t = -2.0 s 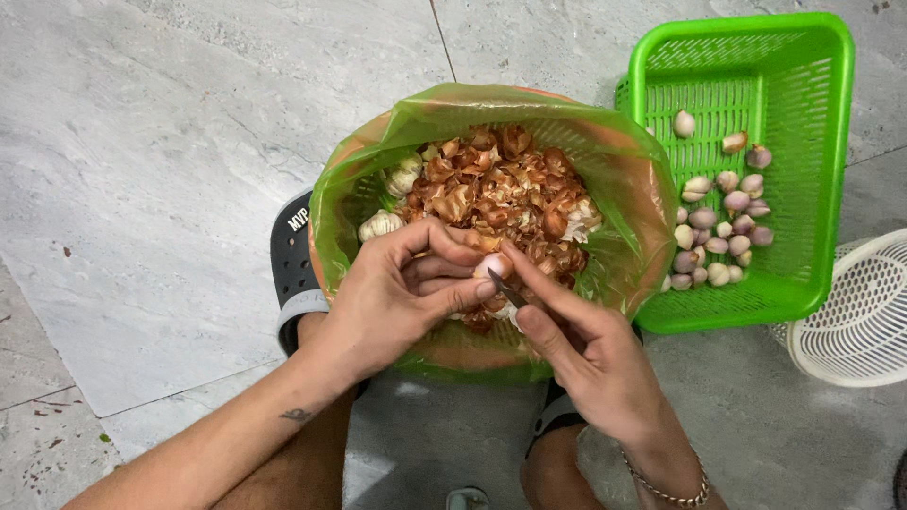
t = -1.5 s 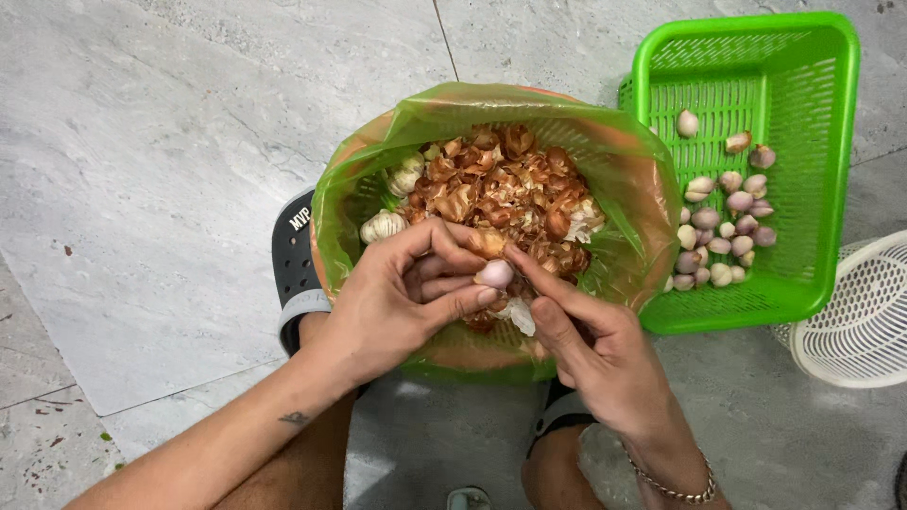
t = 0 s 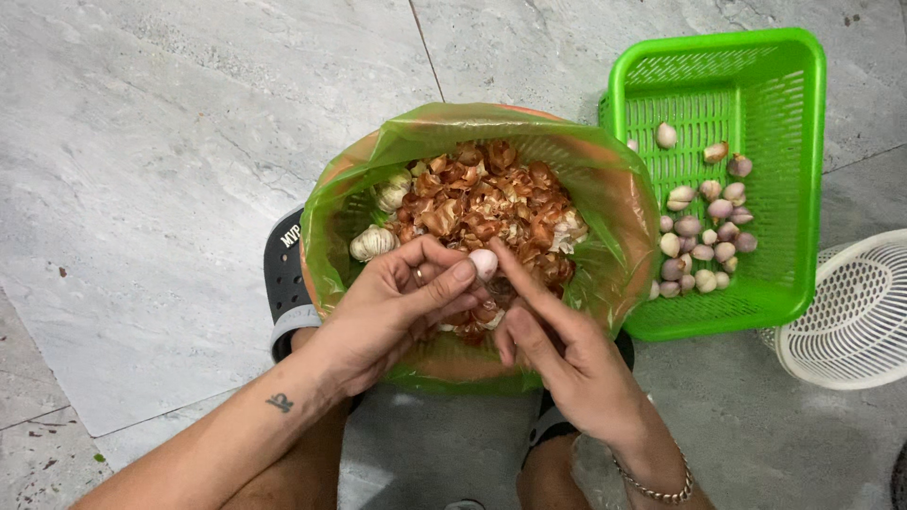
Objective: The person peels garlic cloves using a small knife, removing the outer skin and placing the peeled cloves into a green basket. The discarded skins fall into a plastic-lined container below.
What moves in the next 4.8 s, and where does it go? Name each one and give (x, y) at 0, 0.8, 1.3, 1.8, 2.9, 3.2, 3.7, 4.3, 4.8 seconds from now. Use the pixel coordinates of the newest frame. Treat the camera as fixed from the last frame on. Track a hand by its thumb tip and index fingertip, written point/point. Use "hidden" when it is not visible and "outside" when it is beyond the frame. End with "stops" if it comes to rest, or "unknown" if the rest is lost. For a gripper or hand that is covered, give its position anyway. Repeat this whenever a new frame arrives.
small black-handled knife: (546, 326) (569, 313) (708, 338) (623, 357) (560, 325) (558, 327) (554, 325) (530, 344) (575, 323)
pale peeled clove: (482, 264) (497, 303) (725, 255) (706, 288) stops
brown-skinned clove: hidden hidden hidden hidden (486, 280) (498, 299) (483, 297) (481, 318) (497, 281)
brown-skinned clove cluster: hidden hidden hidden hidden hidden (470, 295) (476, 275) (462, 262) (448, 273)
left hand: (463, 276)/(462, 269) (486, 305)/(488, 302) (419, 270)/(412, 255) (417, 312)/(444, 309) (486, 306)/(473, 276) (500, 320)/(516, 273) (475, 274)/(493, 275) (448, 248)/(465, 283) (498, 302)/(493, 274)
right hand: (516, 318)/(499, 243) (509, 330)/(507, 271) (737, 269)/(683, 257) (600, 311)/(561, 310) (506, 317)/(506, 283) (507, 318)/(502, 297) (508, 304)/(491, 304) (485, 328)/(462, 307) (516, 292)/(523, 285)

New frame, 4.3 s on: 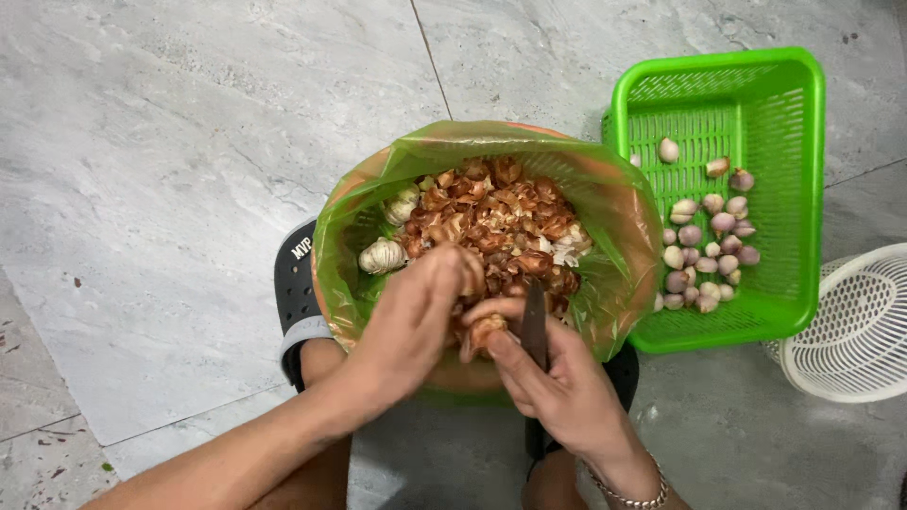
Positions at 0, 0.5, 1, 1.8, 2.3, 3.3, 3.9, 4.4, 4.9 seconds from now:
small black-handled knife: (534, 357) (578, 336) (535, 319) (532, 336) (533, 324) (537, 325) (566, 328) (559, 327) (548, 322)
brown-skinned clove: (486, 331) (502, 296) (477, 272) (490, 292) (489, 290) (487, 294) (479, 285) (532, 318) (520, 314)
brown-skinned clove cluster: (468, 276) (454, 287) (434, 278) (445, 292) (448, 288) (446, 294) (439, 288) (437, 301) (445, 303)
left hand: (454, 263)/(470, 297) (503, 316)/(497, 288) (477, 293)/(480, 257) (483, 305)/(494, 274) (492, 310)/(496, 284) (490, 315)/(490, 290) (476, 297)/(490, 254) (489, 312)/(481, 311) (500, 316)/(510, 287)
right hand: (490, 341)/(466, 321) (520, 306)/(527, 299) (541, 332)/(528, 258) (510, 327)/(501, 283) (514, 322)/(507, 288) (519, 318)/(504, 294) (544, 302)/(521, 263) (493, 323)/(499, 301) (525, 308)/(513, 245)

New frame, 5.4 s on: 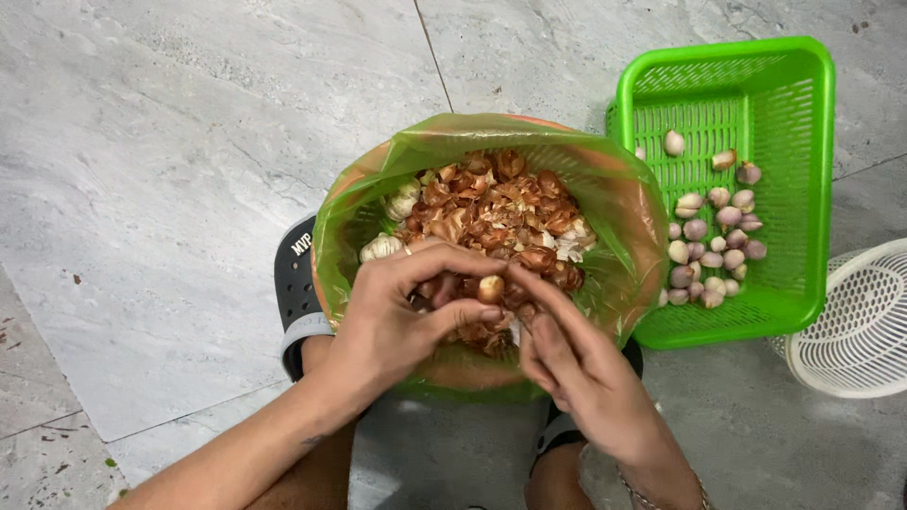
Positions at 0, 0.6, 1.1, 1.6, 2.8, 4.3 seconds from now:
small black-handled knife: (533, 327) (522, 333) (523, 336) (523, 333) (543, 340) (551, 337)
left hand: (498, 315)/(500, 267) (488, 304)/(495, 290) (490, 317)/(484, 287) (486, 319)/(474, 280) (496, 316)/(469, 291) (494, 314)/(497, 268)
right hand: (549, 324)/(512, 268) (533, 339)/(501, 292) (531, 343)/(499, 300) (528, 342)/(497, 298) (525, 340)/(505, 292) (528, 333)/(514, 280)

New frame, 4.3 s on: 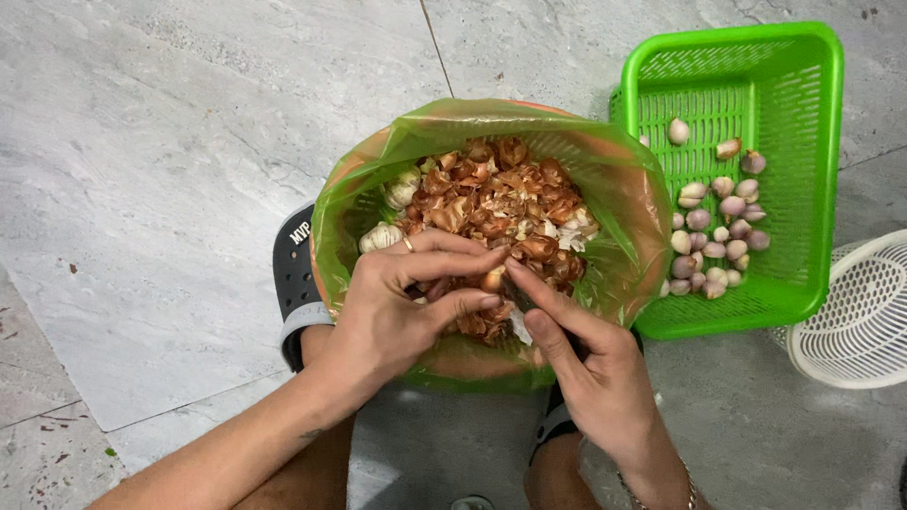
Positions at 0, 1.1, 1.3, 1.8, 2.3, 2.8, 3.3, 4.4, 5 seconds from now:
small black-handled knife: (553, 326) (553, 323) (538, 306) (547, 323) (543, 309) (548, 323) (540, 307) (553, 323) (552, 321)
brown-skinned clove cluster: (422, 289) (426, 292) (440, 282) (442, 280) stops
left hand: (496, 302)/(499, 256) (494, 299)/(498, 260) (493, 297)/(499, 251) (499, 299)/(497, 257) (494, 296)/(494, 257) (495, 300)/(490, 263) (492, 296)/(490, 258) (484, 288)/(492, 252) (483, 294)/(478, 264)

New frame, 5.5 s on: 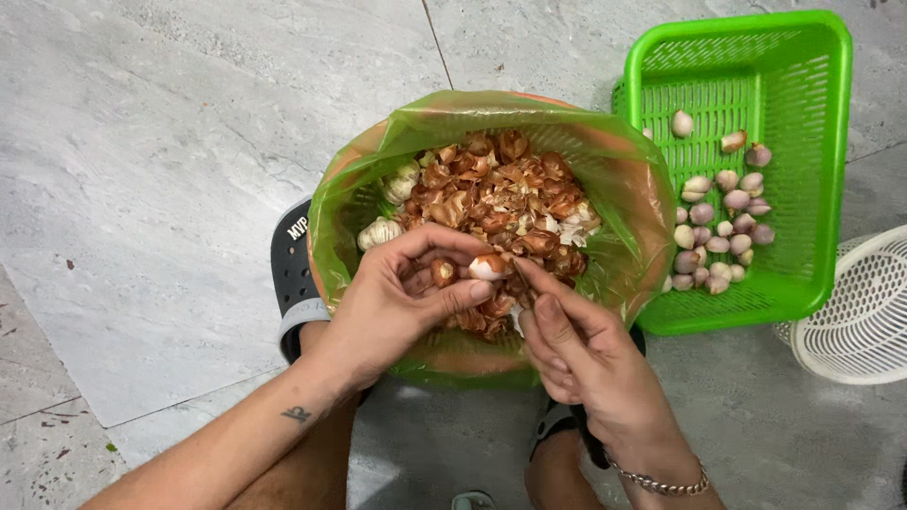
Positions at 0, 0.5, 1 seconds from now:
small black-handled knife: (536, 302) (546, 319) (550, 319)

